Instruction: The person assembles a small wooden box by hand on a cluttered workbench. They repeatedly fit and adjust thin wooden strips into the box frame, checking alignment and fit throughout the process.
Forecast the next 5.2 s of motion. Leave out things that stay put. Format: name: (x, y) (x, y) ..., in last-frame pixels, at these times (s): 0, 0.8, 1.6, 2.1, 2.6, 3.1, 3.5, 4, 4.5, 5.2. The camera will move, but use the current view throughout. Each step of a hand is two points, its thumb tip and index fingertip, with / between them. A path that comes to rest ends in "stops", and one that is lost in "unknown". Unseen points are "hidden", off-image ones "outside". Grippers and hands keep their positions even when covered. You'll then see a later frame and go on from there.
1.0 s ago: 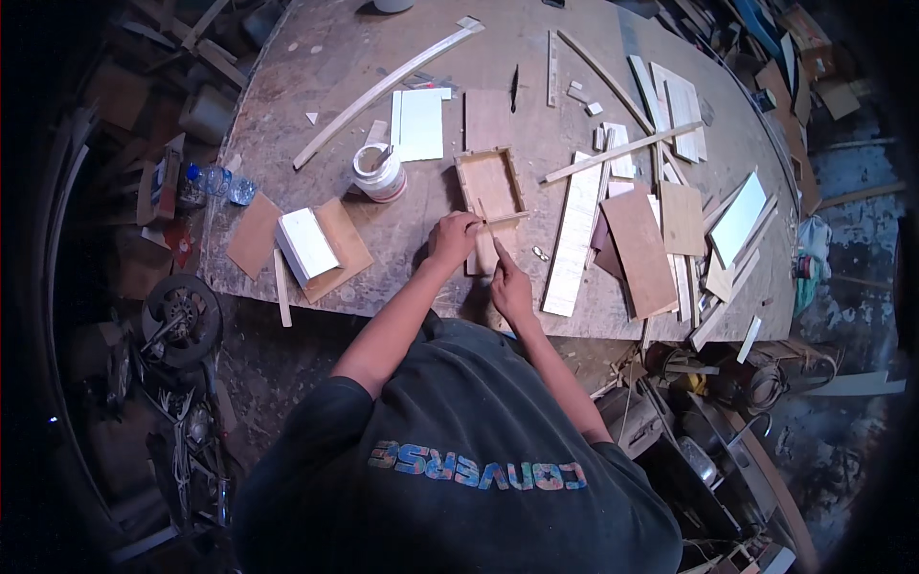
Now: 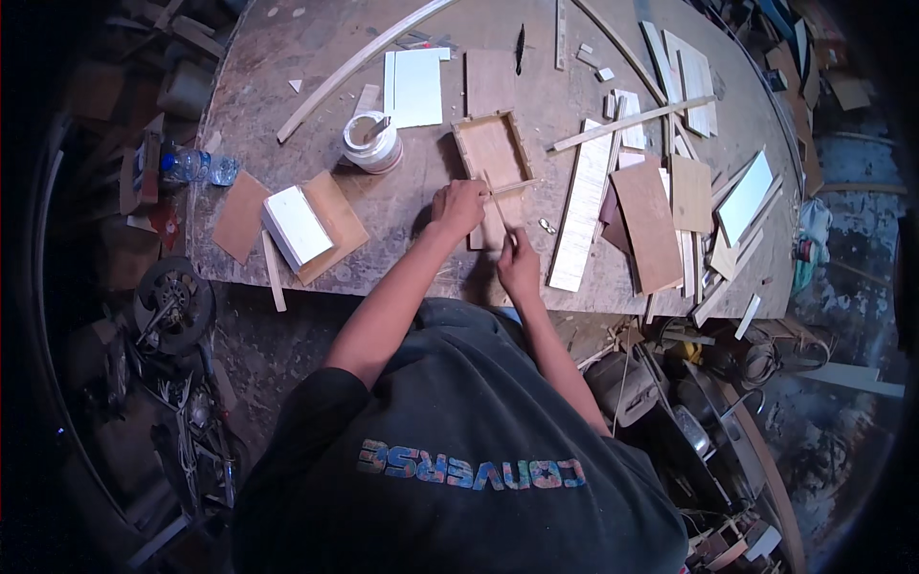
thin brown saw blade: (497, 202) (493, 195) (482, 177) (491, 195) (490, 195) (480, 170) (489, 196) (479, 169) (488, 193) (484, 179)
right hand: (507, 233)/(505, 222) (506, 226)/(505, 219) (500, 211)/(502, 208) (506, 231)/(507, 228) (505, 229)/(505, 225) (497, 209)/(498, 206) (501, 231)/(501, 229) (496, 207)/(498, 205) (500, 226)/(503, 222) (499, 217)/(500, 214)

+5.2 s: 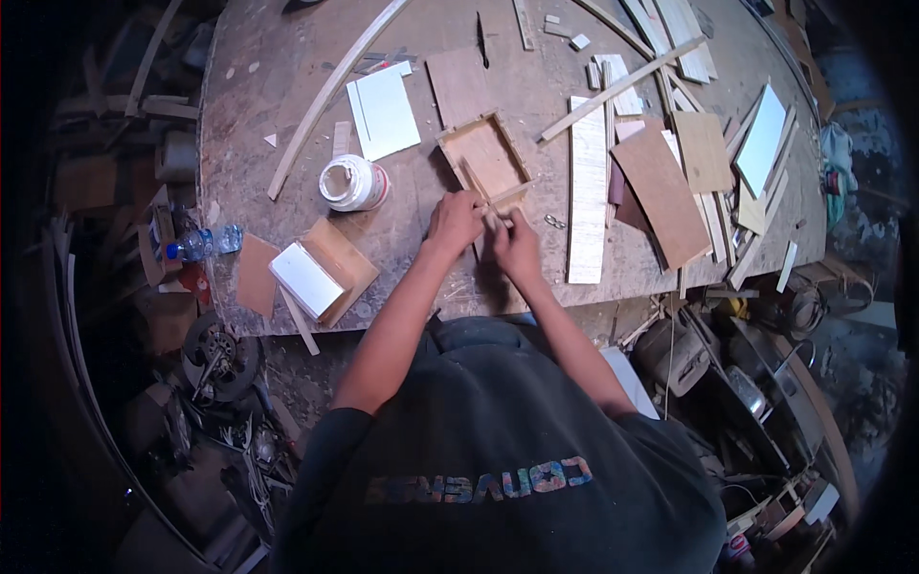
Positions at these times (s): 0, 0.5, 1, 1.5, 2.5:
thin brown saw blade: (478, 188) (495, 203) (481, 189) (498, 203) (517, 232)
right hand: (502, 224)/(503, 220) (516, 244)/(518, 238) (506, 220)/(509, 217) (519, 242)/(521, 237) (539, 273)/(543, 268)

